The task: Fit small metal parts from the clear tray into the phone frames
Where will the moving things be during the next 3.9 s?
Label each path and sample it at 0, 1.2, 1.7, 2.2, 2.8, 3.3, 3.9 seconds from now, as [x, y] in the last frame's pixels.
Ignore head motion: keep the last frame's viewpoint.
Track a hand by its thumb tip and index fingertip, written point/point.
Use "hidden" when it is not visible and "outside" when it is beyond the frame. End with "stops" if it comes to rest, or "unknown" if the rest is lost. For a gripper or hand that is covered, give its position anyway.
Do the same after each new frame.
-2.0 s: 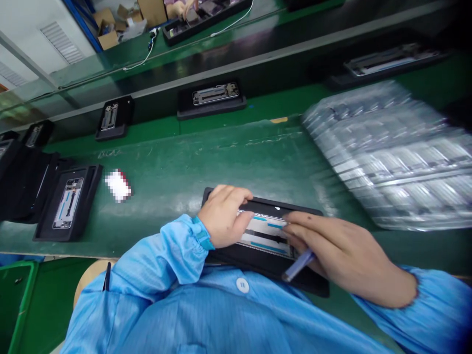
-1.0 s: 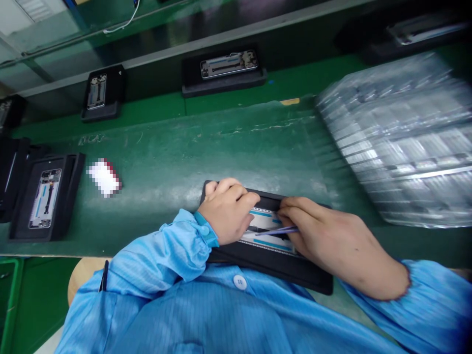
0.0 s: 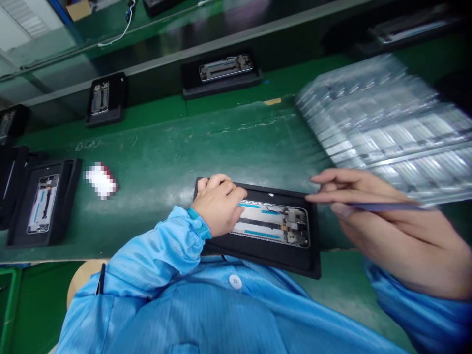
purple pry tool: [383, 206] [317, 212] [319, 218] [307, 217] [321, 212] [314, 217] [321, 219]
right hand: [316, 202]/[295, 195] [280, 206]/[273, 208] [278, 209]/[273, 210] [273, 209]/[268, 210] [281, 205]/[278, 209] [280, 209]/[274, 211] [281, 209]/[275, 211]

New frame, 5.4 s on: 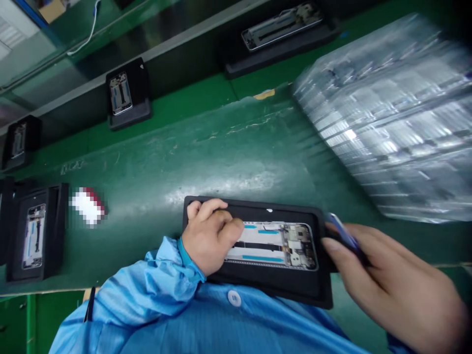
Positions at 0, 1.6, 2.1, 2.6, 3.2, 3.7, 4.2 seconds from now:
purple pry tool: [347, 236] hidden [227, 26] outside [155, 104] [138, 117] [175, 168]
black tray with phone frame: [258, 249] [242, 284] [162, 79] [138, 26] stops
black tray with phone frame: [127, 94] [127, 94] [127, 94] [127, 94] [133, 91] [114, 87] [125, 199]
left hand: [230, 222]/[239, 225] [203, 226]/[217, 230] [146, 184]/[146, 179] [149, 181]/[148, 178] [143, 177]/[140, 175] [135, 167]/[125, 169] [121, 193]/[111, 189]

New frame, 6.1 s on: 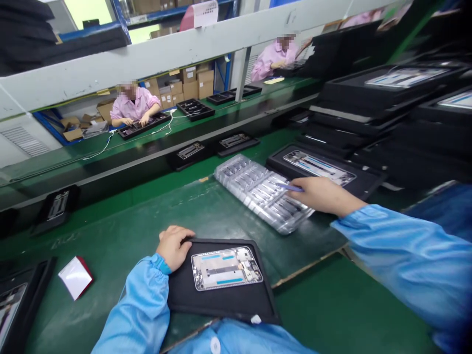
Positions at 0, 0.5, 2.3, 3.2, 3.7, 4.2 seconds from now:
purple pry tool: [291, 187] [246, 168] hidden [212, 265] [233, 272] [238, 270]
black tray with phone frame: [223, 275] [222, 275] [219, 283] [209, 283] [222, 279] [223, 278]
left hand: [188, 242]/[196, 236] [190, 245]/[197, 240] [188, 234]/[190, 230] [201, 261]/[203, 262] [206, 265]/[201, 250] [208, 280]/[202, 253]
right hand: [283, 188]/[287, 189] [243, 175]/[249, 172] unknown

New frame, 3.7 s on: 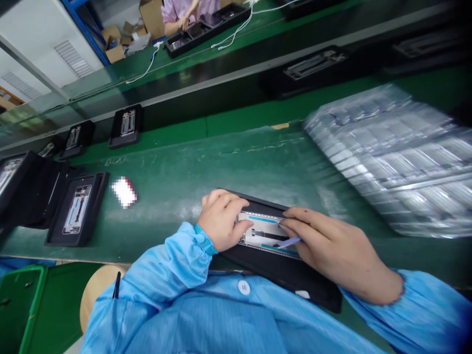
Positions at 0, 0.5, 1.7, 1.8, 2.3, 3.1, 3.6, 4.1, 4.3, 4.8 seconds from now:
purple pry tool: [289, 242] [295, 241] [290, 244] [295, 247] [291, 247] [347, 225] [338, 223] [320, 219] [323, 216] [335, 215]
left hand: [254, 224]/[250, 208] [249, 236]/[250, 210] stops
right hand: [295, 229]/[277, 223] [305, 228]/[288, 224] [298, 232]/[279, 225] [297, 232]/[281, 224] [292, 232]/[281, 223] [320, 227]/[301, 217] [298, 218]/[296, 222] [288, 218]/[283, 218] [290, 215]/[285, 216] [298, 214]/[295, 219]

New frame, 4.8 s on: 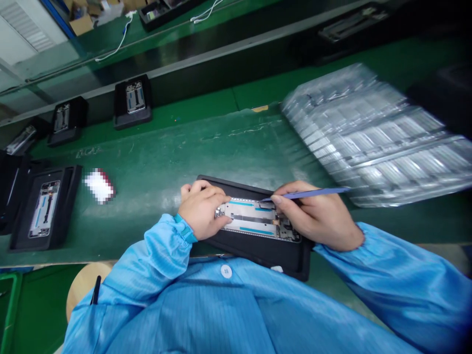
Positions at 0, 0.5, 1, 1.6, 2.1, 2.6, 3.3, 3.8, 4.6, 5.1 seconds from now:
purple pry tool: [308, 194] [320, 202] [316, 204] [305, 213] [269, 261] [231, 75] [148, 185] [428, 123] [401, 107] [420, 98]
black tray with phone frame: [253, 224] [256, 224] [255, 224] [255, 224] [251, 222] [208, 42] [307, 4] stops
black tray with phone frame: [133, 100] [133, 100] [133, 100] [133, 100] [133, 100] [133, 100] [143, 130] [239, 226] [247, 229] [258, 229]
clear plastic parts tray: [369, 138] [369, 138] [369, 138] [369, 138] [369, 138] [369, 138] [369, 138] [369, 138] [363, 136] [380, 129]
left hand: [230, 218]/[231, 201] [230, 218]/[232, 201] [230, 218]/[232, 201] [230, 218]/[232, 201] [193, 198]/[193, 188] [113, 181]/[111, 179] [121, 180]/[118, 178] [192, 192]/[205, 190] [208, 192]/[223, 189] [321, 166]/[319, 147]
right hand: [276, 196]/[273, 200] [283, 199]/[278, 203] [279, 200]/[275, 205] [272, 205]/[269, 207] [276, 255]/[263, 248] [236, 75]/[231, 79] [163, 173]/[161, 174] [405, 126]/[422, 116] [406, 112]/[409, 124] [428, 102]/[424, 107]

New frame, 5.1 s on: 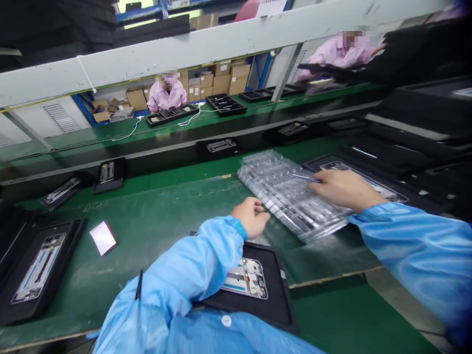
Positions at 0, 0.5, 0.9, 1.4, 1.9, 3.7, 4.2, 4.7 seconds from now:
purple pry tool: [307, 179] [309, 181] [309, 179] [318, 174] [270, 183] [235, 188] [223, 204] [202, 231]
black tray with phone frame: [243, 281] [243, 281] [243, 281] [243, 281] hidden [187, 272] stops
clear plastic parts tray: [291, 195] [295, 195] [295, 196] [298, 194] [256, 194] [251, 223] stops
left hand: [268, 217]/[264, 204] [292, 197]/[281, 197] [287, 194]/[279, 193] [284, 197]/[274, 198] unknown
right hand: [310, 181]/[312, 183] [307, 186]/[310, 187] [310, 183]/[310, 186] [317, 178]/[316, 181] [270, 186]/[272, 189] [232, 191]/[237, 196] unknown

